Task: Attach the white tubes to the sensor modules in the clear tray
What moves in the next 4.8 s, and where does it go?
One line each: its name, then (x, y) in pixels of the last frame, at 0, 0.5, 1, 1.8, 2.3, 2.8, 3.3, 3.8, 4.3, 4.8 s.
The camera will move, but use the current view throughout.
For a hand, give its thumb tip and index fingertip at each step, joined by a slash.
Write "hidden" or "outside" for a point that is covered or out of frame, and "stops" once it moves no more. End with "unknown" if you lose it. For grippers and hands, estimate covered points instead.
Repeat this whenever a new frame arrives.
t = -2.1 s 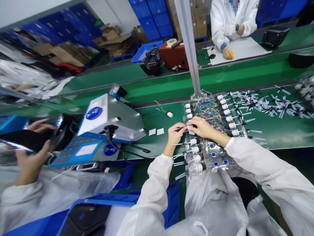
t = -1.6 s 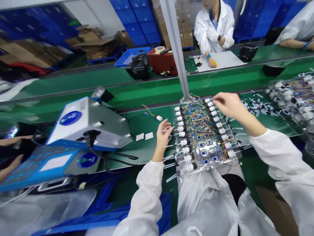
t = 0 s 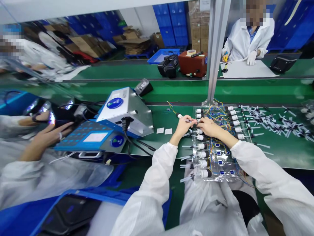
white tube with black connector: hidden hidden hidden hidden hidden hidden hidden (266, 119) (232, 109) (192, 116)
left hand: (197, 121)/(190, 121) (194, 121)/(187, 121) (196, 121)/(189, 120) (196, 123)/(194, 122) (197, 124)/(195, 121) (197, 124)/(195, 122) (197, 125)/(196, 123) (184, 119)/(185, 115) (203, 120)/(202, 110) (192, 112)/(189, 112)
right hand: (200, 127)/(197, 127) (199, 124)/(198, 121) (198, 124)/(197, 121) (199, 125)/(197, 122) (199, 125)/(197, 122) (199, 126)/(197, 123) (199, 127)/(197, 124) (258, 114)/(266, 119) (234, 110)/(234, 110) (200, 120)/(197, 121)

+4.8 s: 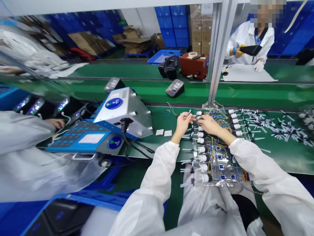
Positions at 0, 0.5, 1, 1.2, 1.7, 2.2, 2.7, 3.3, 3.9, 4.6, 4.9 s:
left hand: (193, 114)/(190, 114) (196, 118)/(195, 116) (197, 119)/(195, 118) (197, 119)/(195, 118) (198, 120)/(196, 120) (197, 121)/(197, 120) (196, 120)/(195, 119) (197, 121)/(196, 120) (197, 121)/(196, 120) (195, 122)/(194, 121) (184, 113)/(187, 119)
right hand: (201, 122)/(197, 123) (200, 120)/(200, 116) (199, 121)/(198, 117) (199, 121)/(197, 118) (199, 122)/(197, 119) (199, 123)/(196, 120) (199, 123)/(197, 120) (199, 123)/(197, 120) (200, 122)/(197, 120) (253, 102)/(252, 103) (264, 132)/(266, 134)

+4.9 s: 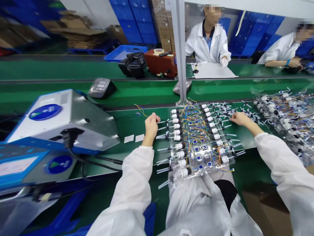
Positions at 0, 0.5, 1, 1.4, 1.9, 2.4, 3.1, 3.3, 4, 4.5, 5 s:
white tube with black connector: (231, 117) (205, 102) (162, 105) (166, 113) (165, 113) (163, 113) (163, 114) (162, 113) (165, 113) (163, 114) (160, 113)
left hand: (154, 113)/(159, 119) (184, 117)/(182, 104) (167, 108)/(166, 108) (170, 112)/(169, 112) (170, 112)/(168, 112) (169, 111)/(166, 111) (171, 113)/(170, 112) (169, 111)/(169, 110) (171, 112)/(170, 112) (170, 113)/(169, 111) (167, 111)/(166, 110)
right hand: (231, 120)/(233, 121) (210, 108)/(214, 111) (166, 108)/(171, 114) (174, 116)/(172, 116) (174, 115)/(172, 114) (171, 113)/(170, 112) stops

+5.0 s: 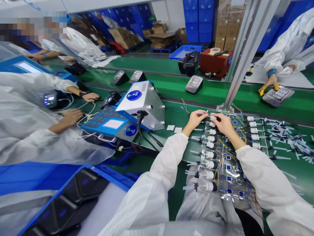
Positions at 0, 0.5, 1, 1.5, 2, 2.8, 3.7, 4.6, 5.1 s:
white tube with black connector: (202, 115) (205, 118) (208, 118) stops
white tube with black connector: hidden hidden (285, 141) (232, 109) (208, 112) (204, 111) (205, 111) stops
white cylindrical module with wires: hidden (214, 116) (214, 116) (214, 115) (214, 113) (217, 111) (214, 113) stops
left hand: (208, 114)/(207, 113) (206, 113)/(206, 113) (202, 111)/(203, 109) (222, 118)/(222, 105) (211, 110)/(208, 110) (210, 110)/(209, 109) (211, 111)/(210, 111) (211, 113)/(209, 108) (212, 114)/(210, 111)
right hand: (212, 119)/(211, 115) (262, 109)/(260, 108) (285, 141)/(287, 139) (236, 111)/(236, 112) (215, 115)/(212, 116) (217, 113)/(216, 108) (214, 114)/(212, 110) stops

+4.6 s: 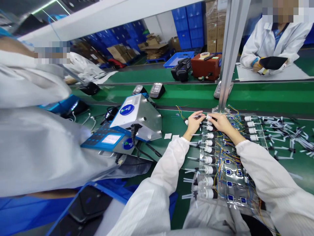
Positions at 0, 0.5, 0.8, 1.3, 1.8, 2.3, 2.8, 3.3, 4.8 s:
white cylindrical module with tube and wires: (209, 193) (209, 193) (209, 193) (209, 193) (208, 192) (198, 227) outside (193, 213) (208, 182)
left hand: (206, 117)/(203, 112) (206, 117)/(205, 115) (207, 118)/(205, 116) (182, 118)/(179, 113) (186, 202)/(187, 190) outside/(173, 235) outside/(152, 235) (174, 195)/(178, 202) (213, 181)/(210, 183)
right hand: (209, 119)/(205, 115) (209, 119)/(206, 116) (209, 120)/(205, 117) (211, 118)/(209, 116) (248, 208)/(234, 194) (235, 222)/(229, 211) (217, 189)/(217, 182) (208, 180)/(207, 173) (218, 183)/(218, 182)

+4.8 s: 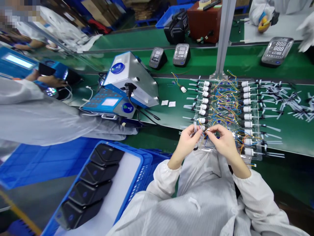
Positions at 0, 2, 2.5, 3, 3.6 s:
white cylindrical module with tube and wires: (200, 133) (217, 136) (223, 130) stops
left hand: (203, 129)/(201, 133) (211, 114)/(215, 112) (209, 112)/(212, 106) (220, 126)/(222, 115) (217, 123)/(217, 114)

